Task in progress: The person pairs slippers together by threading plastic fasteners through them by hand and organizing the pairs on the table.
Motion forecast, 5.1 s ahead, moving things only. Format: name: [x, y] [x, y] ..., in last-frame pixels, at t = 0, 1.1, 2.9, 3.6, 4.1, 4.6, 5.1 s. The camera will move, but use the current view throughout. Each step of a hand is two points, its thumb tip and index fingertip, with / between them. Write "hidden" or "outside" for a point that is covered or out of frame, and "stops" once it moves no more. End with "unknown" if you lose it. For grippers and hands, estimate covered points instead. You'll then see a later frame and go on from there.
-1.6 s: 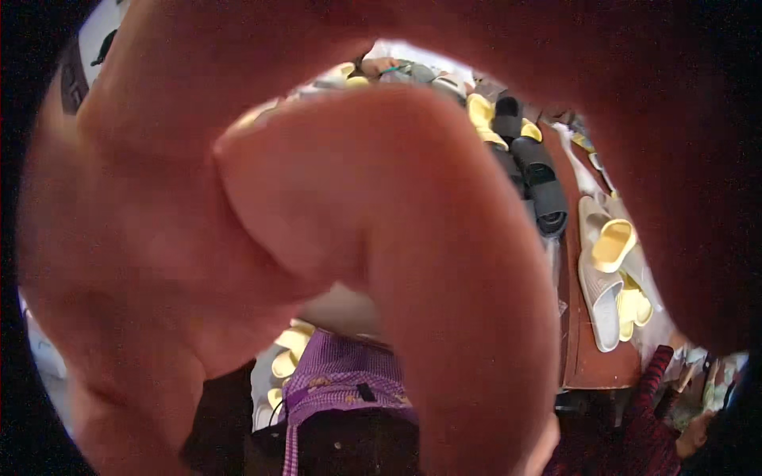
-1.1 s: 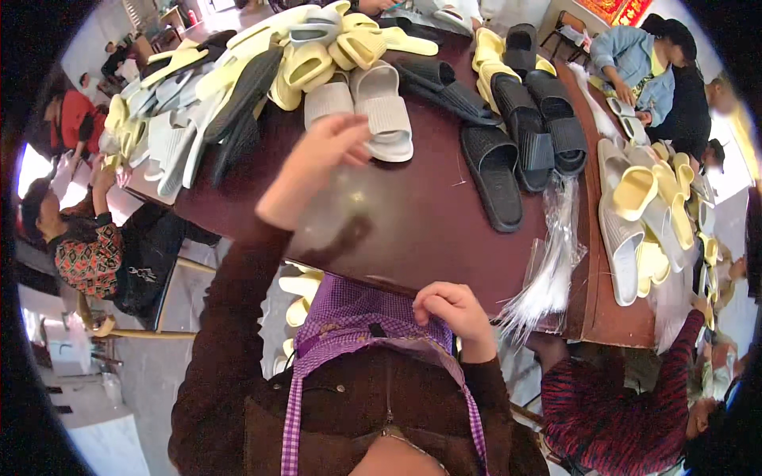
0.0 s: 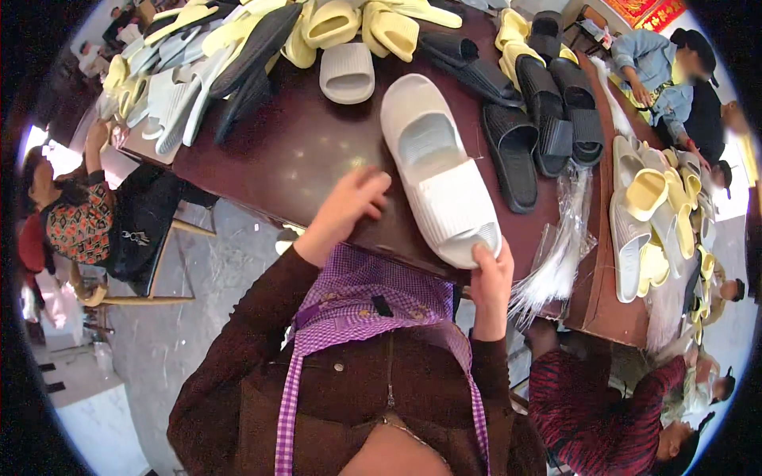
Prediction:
light grey slipper: [417, 125] [386, 160] stops
thin clear plastic fastener: hidden hidden [539, 262] [407, 237] [419, 240] [422, 202] [441, 173]
left hand: [387, 180]/[391, 180] [338, 147]/[333, 126] [380, 183]/[381, 182] [399, 252]/[397, 254] [353, 223]/[354, 218] [380, 195]/[383, 191] [393, 170]/[396, 168]
right hand: [479, 242]/[481, 224] [612, 157]/[612, 147] [542, 262]/[546, 253] [428, 239]/[419, 224] [477, 260]/[477, 251] [458, 215]/[459, 210] [486, 186]/[477, 175]

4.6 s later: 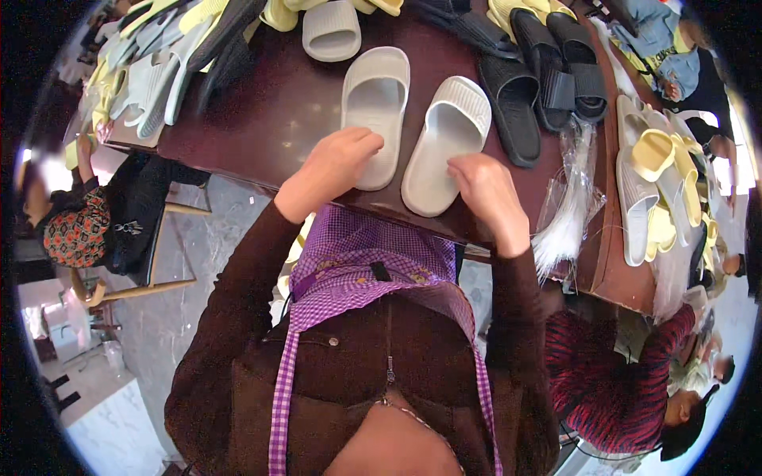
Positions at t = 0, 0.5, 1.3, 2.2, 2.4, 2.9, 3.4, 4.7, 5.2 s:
light grey slipper: [374, 114] [374, 114] [374, 114] [375, 120] [373, 121] [365, 139] [364, 139] [373, 133] [362, 162]
light grey slipper: [446, 143] [446, 143] [446, 143] [446, 143] [446, 143] [446, 143] [446, 143] [437, 161] [420, 170]
thin clear plastic fastener: [417, 157] [436, 126] [435, 58] [418, 114] [417, 117] [418, 136] [410, 58] [416, 57] [434, 51]
left hand: [371, 152]/[373, 147] [383, 126]/[386, 124] [390, 111]/[392, 108] [389, 103]/[400, 97] [387, 106]/[398, 99] [386, 133]/[391, 125] [378, 126]/[385, 117] [388, 119]/[394, 106] [421, 69]/[420, 64]
right hand: [456, 170]/[457, 164] [485, 139]/[474, 127] [456, 65]/[464, 66] [405, 63]/[398, 65] [411, 68]/[404, 71] [418, 85]/[416, 92] [421, 76]/[416, 78] [424, 61]/[420, 62] [430, 64]/[424, 65]

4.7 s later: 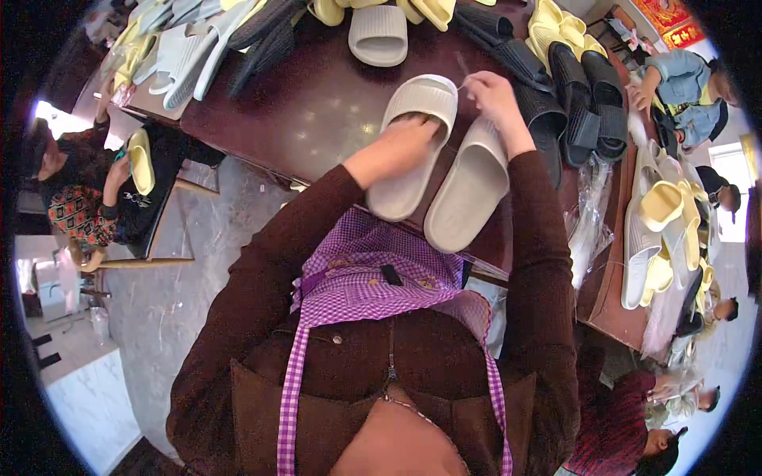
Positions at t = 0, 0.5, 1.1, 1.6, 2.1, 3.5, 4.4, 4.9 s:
light grey slipper: [412, 148] [400, 174] [406, 184] [406, 185] [407, 185] [658, 116] [662, 161] [662, 161]
light grey slipper: [469, 184] [460, 200] [468, 213] [464, 213] [464, 212] [674, 144] [675, 159] [675, 159]
black slipper: [264, 20] [264, 20] [264, 20] [264, 20] [264, 20] [264, 20] [268, 15] [399, 77]
black slipper: [262, 58] [262, 58] [262, 58] [262, 58] [262, 58] [262, 58] [266, 61] [415, 160]
thin clear plastic fastener: [461, 79] [482, 78] [484, 103] [477, 113] [477, 115] hidden hidden hidden
left hand: [426, 135]/[433, 122] [467, 93]/[467, 87] [473, 104]/[473, 107] [473, 108]/[476, 111] [474, 112]/[476, 115] [383, 107]/[385, 100] [244, 72]/[224, 38] [372, 167]/[370, 144]
right hand: [466, 83]/[462, 83] [477, 90]/[470, 89] [491, 112]/[489, 106] [482, 120]/[482, 116] [483, 122]/[482, 118] [679, 161]/[685, 161] [494, 201]/[490, 193] [430, 197]/[432, 176]

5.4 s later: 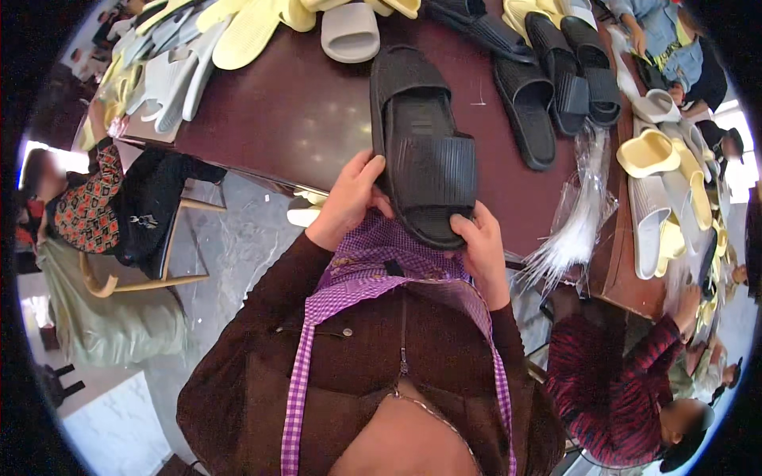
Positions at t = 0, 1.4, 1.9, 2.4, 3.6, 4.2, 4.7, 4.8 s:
black slipper: [407, 95] [388, 117] stops
black slipper: [431, 178] [468, 155] stops
thin clear plastic fastener: hidden [586, 182] [565, 199] [508, 222] [464, 175] [410, 221] [449, 137] [452, 130]
left hand: [383, 157]/[392, 158] [349, 174]/[352, 158] [419, 200]/[427, 187] [503, 222]/[516, 211] [408, 160]/[415, 162] [366, 212]/[375, 211] [412, 124]/[421, 125] [415, 119]/[425, 119]
right hand: [455, 219]/[450, 200] [586, 179]/[586, 175] [568, 201]/[570, 198] [506, 231]/[507, 225] [486, 210]/[491, 186] [426, 230]/[429, 223] [466, 143]/[460, 134] [471, 138]/[463, 127]

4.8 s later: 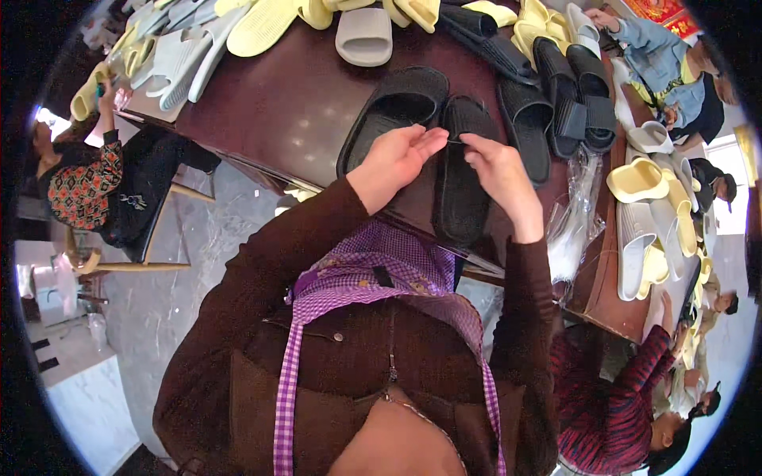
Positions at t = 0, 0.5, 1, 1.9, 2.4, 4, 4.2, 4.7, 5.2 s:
black slipper: [393, 117] [393, 117] [393, 117] [402, 119] [405, 136] [391, 124] [388, 121] [388, 137] [398, 136]
black slipper: [464, 170] [464, 170] [464, 170] [464, 170] [453, 186] [436, 182] [430, 187] [441, 185] [448, 180]
thin clear plastic fastener: [454, 142] [473, 133] [480, 97] [474, 93] [483, 91] [482, 104] [486, 110] [501, 106] hidden
left hand: [418, 126]/[428, 128] [427, 121]/[435, 123] [424, 115]/[431, 121] [411, 105]/[416, 106] [484, 99]/[482, 96] [483, 107]/[482, 108] [485, 110]/[484, 110] [467, 97]/[467, 88] [356, 139]/[354, 122]
right hand: [472, 151]/[465, 140] [500, 120]/[509, 130] [485, 84]/[485, 86] [473, 70]/[477, 68] [493, 86]/[490, 85] [487, 115]/[488, 114] [490, 117]/[490, 115] [500, 123]/[505, 116] [456, 181]/[488, 161]

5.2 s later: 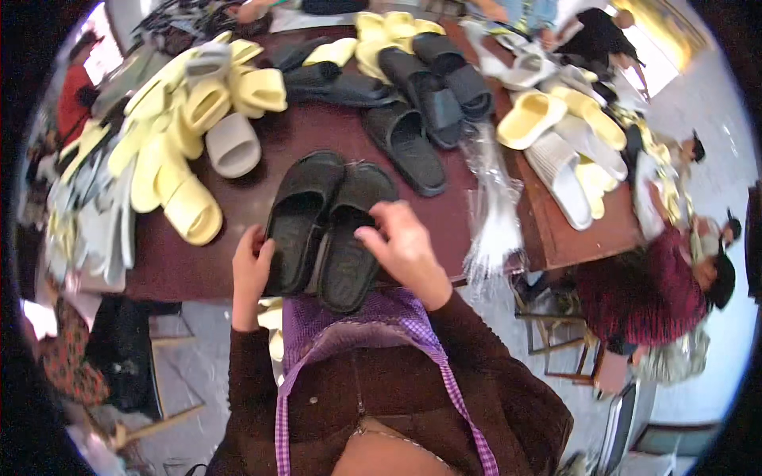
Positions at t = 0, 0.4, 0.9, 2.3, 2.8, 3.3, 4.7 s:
black slipper: [299, 221] [325, 220] [488, 155] [589, 169] [585, 174] [574, 188] [574, 188]
black slipper: [355, 238] [385, 226] [544, 127] [620, 168] [620, 193] [594, 170] [594, 170]
yellow slipper: [164, 173] [164, 173] [164, 173] [164, 173] [176, 169] [232, 203] [323, 233]
yellow slipper: [190, 208] [190, 208] [190, 208] [190, 208] [201, 205] [294, 231] [380, 219]
left hand: [269, 241]/[261, 227] [302, 252]/[296, 235] [288, 250]/[289, 242] [282, 250]/[276, 240] [171, 185]/[167, 191] [249, 229]/[245, 217] [301, 228]/[291, 206]
right hand: [362, 234]/[379, 201] [347, 212]/[369, 213] [527, 142]/[542, 145] [607, 168]/[617, 159] [583, 145]/[587, 130] [337, 254]/[335, 224] [405, 137]/[407, 127]

